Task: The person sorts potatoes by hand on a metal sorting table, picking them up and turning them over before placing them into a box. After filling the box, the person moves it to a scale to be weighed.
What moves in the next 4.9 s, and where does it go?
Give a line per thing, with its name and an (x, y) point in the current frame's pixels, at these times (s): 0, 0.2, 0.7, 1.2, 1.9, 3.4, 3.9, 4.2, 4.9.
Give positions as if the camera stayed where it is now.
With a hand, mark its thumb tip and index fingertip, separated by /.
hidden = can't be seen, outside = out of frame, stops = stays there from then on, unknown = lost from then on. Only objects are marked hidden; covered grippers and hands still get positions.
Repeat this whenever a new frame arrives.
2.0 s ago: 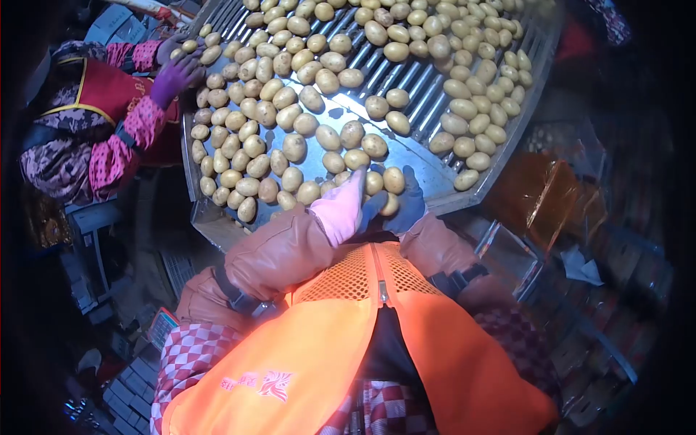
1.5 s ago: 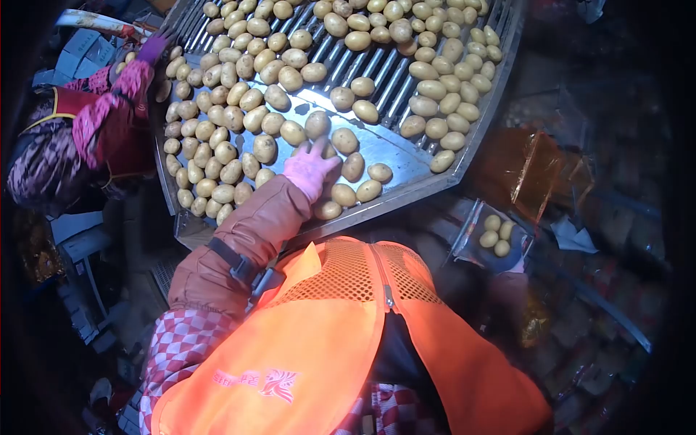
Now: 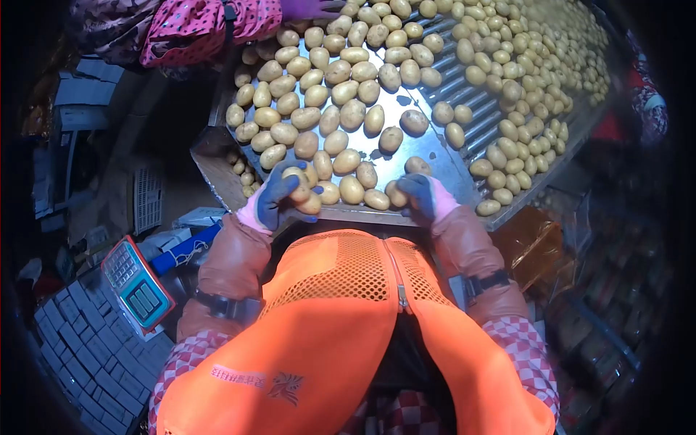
handful of yellow potatoes: (301, 190) (301, 188) (447, 236) hidden hidden hidden hidden hidden hidden
handful of yellow potatoes: (398, 194) (370, 197) (453, 238) (489, 287) hidden hidden hidden hidden hidden
pair of yellow potatoes: hidden hidden hidden hidden hidden (438, 149) (412, 136) (481, 179) hidden
left hand: (286, 174)/(301, 168) (292, 173)/(308, 164) (462, 240)/(451, 238) (479, 274)/(486, 263) (327, 144)/(329, 134) (303, 96)/(297, 83) (361, 91)/(358, 86) (354, 103)/(357, 75) (370, 145)/(389, 126)
right hand: (399, 189)/(400, 192) (371, 192)/(378, 189) (472, 230)/(453, 228) (504, 303)/(506, 294) (433, 157)/(451, 141) (427, 129)/(415, 126) (391, 135)/(385, 97) (487, 165)/(474, 153) (507, 243)/(509, 237)

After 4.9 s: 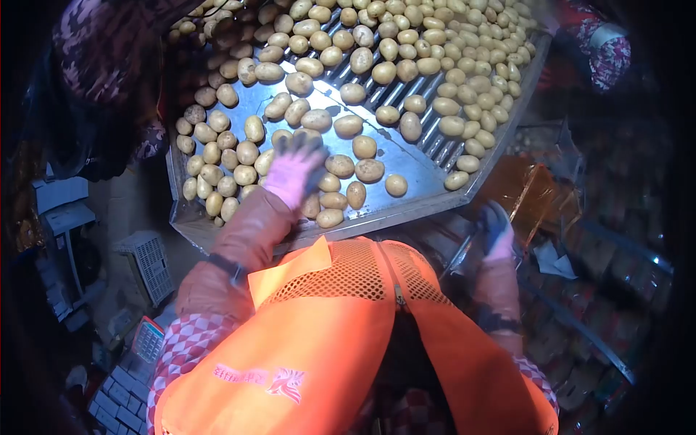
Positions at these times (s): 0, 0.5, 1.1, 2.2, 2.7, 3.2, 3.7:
handful of yellow potatoes: (396, 185) (390, 175) (455, 236) hidden hidden hidden hidden
pair of yellow potatoes: hidden hidden hidden (313, 168) (419, 212) (501, 250) hidden
left hand: (311, 170)/(321, 147) (332, 196)/(342, 177) (360, 196)/(369, 176) (322, 182)/(315, 154) (369, 155)/(360, 127) (265, 112)/(252, 94) (304, 209)/(297, 175)
right hand: (486, 211)/(488, 203) (384, 182)/(385, 169) (458, 227)/(446, 208) (374, 106)/(366, 90) (369, 135)/(349, 135) (499, 246)/(504, 235) (428, 150)/(434, 123)

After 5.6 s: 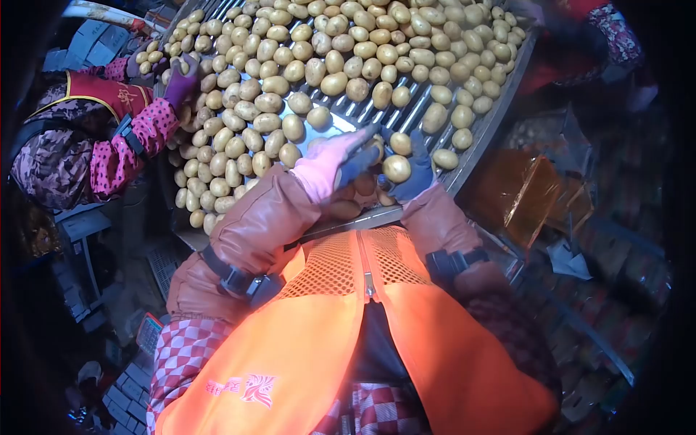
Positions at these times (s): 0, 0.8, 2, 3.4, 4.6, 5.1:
left hand: (360, 156)/(361, 131) (331, 210)/(344, 192) (348, 179)/(351, 153) (244, 189)/(236, 173) (243, 163)/(241, 144) (257, 207)/(259, 188)
right hand: (420, 155)/(390, 134) (360, 165)/(352, 149) (411, 209)/(404, 200) (326, 178)/(311, 148) (284, 186)/(273, 170) (330, 156)/(320, 135)

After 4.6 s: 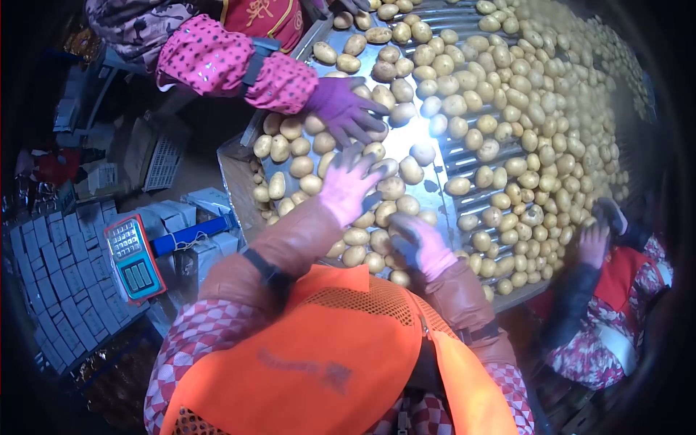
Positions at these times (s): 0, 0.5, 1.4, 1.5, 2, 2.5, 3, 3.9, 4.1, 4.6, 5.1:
pair of yellow potatoes: hidden hidden hidden hidden hidden hidden (467, 299) (447, 330) (442, 357) hidden hidden
left hand: (367, 188)/(382, 174) (341, 230)/(360, 220) (338, 184)/(339, 162) (343, 197)/(344, 173) (395, 214)/(406, 182) (374, 241)/(387, 230) (406, 258)/(424, 248) (400, 290)/(415, 288) (398, 289)/(411, 283) (412, 272)/(419, 260) (359, 219)/(361, 213)
right hand: (391, 246)/(390, 222) (438, 251)/(445, 230) (483, 264)/(499, 255) (470, 262)/(499, 255) (496, 247)/(506, 237) (461, 256)/(466, 235) (476, 288)/(469, 275) (457, 323)/(448, 306) (445, 352)/(444, 337) (468, 281)/(477, 272) (434, 269)/(438, 254)

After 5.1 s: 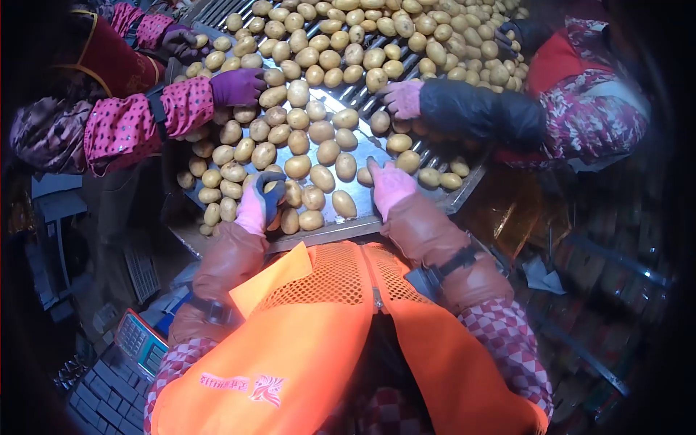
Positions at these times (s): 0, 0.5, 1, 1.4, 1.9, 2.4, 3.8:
handful of yellow potatoes: hidden (365, 198) (396, 200) (411, 214) hidden hidden hidden
left hand: (280, 185)/(281, 180) (344, 213)/(349, 186) (356, 143)/(354, 135) (408, 199)/(416, 176) (396, 141)/(398, 133) (369, 153)/(363, 150) (365, 173)/(359, 149)
right hand: (379, 182)/(375, 167) (373, 194)/(352, 194) (406, 187)/(383, 190) (419, 183)/(390, 187) (473, 216)/(479, 202) (443, 143)/(440, 126) (412, 126)/(412, 109)

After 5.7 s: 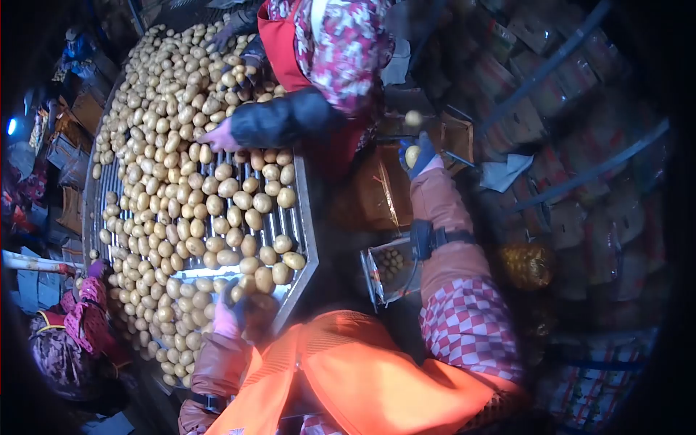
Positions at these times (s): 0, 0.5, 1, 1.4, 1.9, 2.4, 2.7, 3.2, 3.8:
pair of yellow potatoes: (239, 291) (334, 282) (416, 266) hidden hidden hidden hidden hidden hidden
left hand: (242, 298)/(234, 281) (317, 282)/(298, 255) (265, 311)/(259, 285) (213, 325)/(196, 310) (223, 357)/(210, 345) (218, 335)/(196, 327) (215, 334)/(195, 328) (214, 335)/(196, 329) (210, 332)/(197, 329)
right hand: (414, 137)/(404, 141) (304, 286)/(299, 275) (420, 266)/(412, 265) (282, 243)/(273, 230) (208, 260)/(203, 248) (236, 97)/(237, 96) (185, 84)/(191, 59) (202, 35)/(214, 11) outside

